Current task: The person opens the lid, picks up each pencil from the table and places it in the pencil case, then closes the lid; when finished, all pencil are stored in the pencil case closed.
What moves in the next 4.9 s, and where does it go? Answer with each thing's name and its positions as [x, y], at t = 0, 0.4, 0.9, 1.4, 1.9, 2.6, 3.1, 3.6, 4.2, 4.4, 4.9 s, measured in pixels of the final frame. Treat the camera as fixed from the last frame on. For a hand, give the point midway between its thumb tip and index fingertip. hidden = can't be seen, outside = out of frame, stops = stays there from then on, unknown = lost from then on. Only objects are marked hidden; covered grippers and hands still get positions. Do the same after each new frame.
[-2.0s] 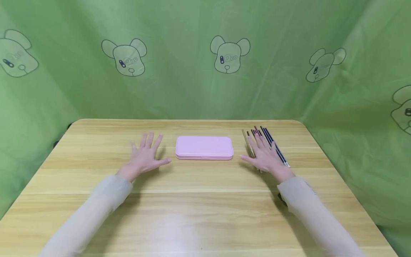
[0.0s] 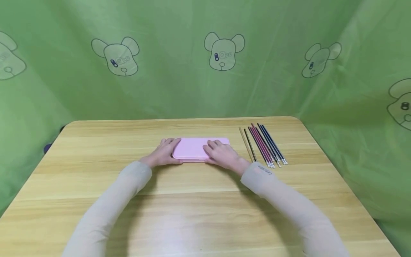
right hand: [214, 153] [215, 152] [215, 151] [216, 150] [216, 151] [216, 151] [225, 142] [237, 127] [233, 138] [233, 141] [233, 142]

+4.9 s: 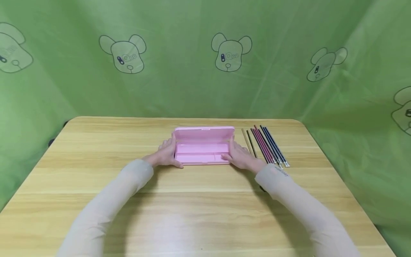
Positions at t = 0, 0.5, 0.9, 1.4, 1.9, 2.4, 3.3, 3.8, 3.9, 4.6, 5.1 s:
right hand: [236, 143] [235, 144] [234, 145] [233, 147] [233, 147] [236, 145] [245, 144] [256, 141] [256, 141] [255, 145] [255, 147]

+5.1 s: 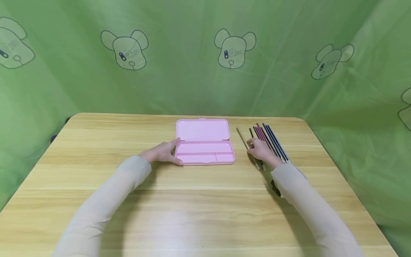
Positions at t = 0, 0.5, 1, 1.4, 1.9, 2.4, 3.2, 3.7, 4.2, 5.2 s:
natural wood pencil: [248, 148] [243, 142] [234, 139] [222, 144] [210, 146] [205, 149] hidden hidden hidden hidden
right hand: [257, 146] [251, 141] [244, 140] [233, 144] [225, 146] [220, 148] [220, 149] [224, 145] [241, 138] [261, 141]

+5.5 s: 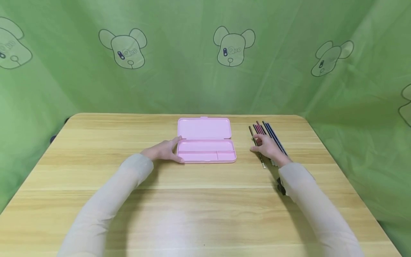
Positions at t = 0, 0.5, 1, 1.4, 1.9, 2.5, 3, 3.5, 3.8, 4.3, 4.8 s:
black pencil: [257, 146] [255, 148] [252, 146] [244, 141] [230, 143] [214, 145] [207, 147] [206, 148] stops
right hand: [261, 141] [262, 145] [259, 143] [252, 141] [239, 143] [225, 146] [219, 146] [216, 147] [215, 147] [215, 148] [220, 146]

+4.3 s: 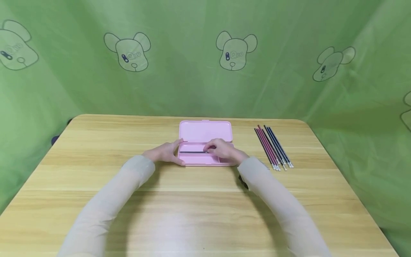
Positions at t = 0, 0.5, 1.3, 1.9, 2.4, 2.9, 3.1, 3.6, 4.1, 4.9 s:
dark blue pencil: [265, 149] [265, 149] [265, 149] [265, 149] [267, 149] [265, 151] [262, 152] [259, 150] [249, 145] [225, 146]
right hand: [216, 150] [222, 149] [242, 146] [263, 143] [271, 145] [270, 147] [268, 149] [267, 149] [256, 144] [235, 147]

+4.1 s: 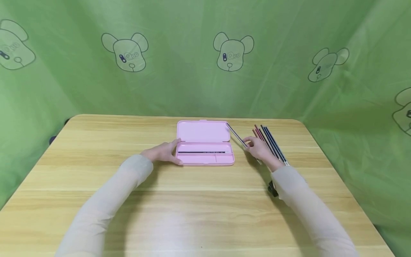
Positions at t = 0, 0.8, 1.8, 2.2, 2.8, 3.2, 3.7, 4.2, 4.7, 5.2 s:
dark blue pencil: [245, 144] [222, 145] [205, 149] stops
red pencil: [257, 136] [257, 136] [257, 136] [257, 136] [257, 136] [257, 136] [257, 136] [257, 136] [257, 136] [262, 143]
right hand: [253, 144] [233, 147] [218, 148] [217, 148] [217, 148] [220, 146] [231, 143] [249, 145] [263, 144] [267, 144]

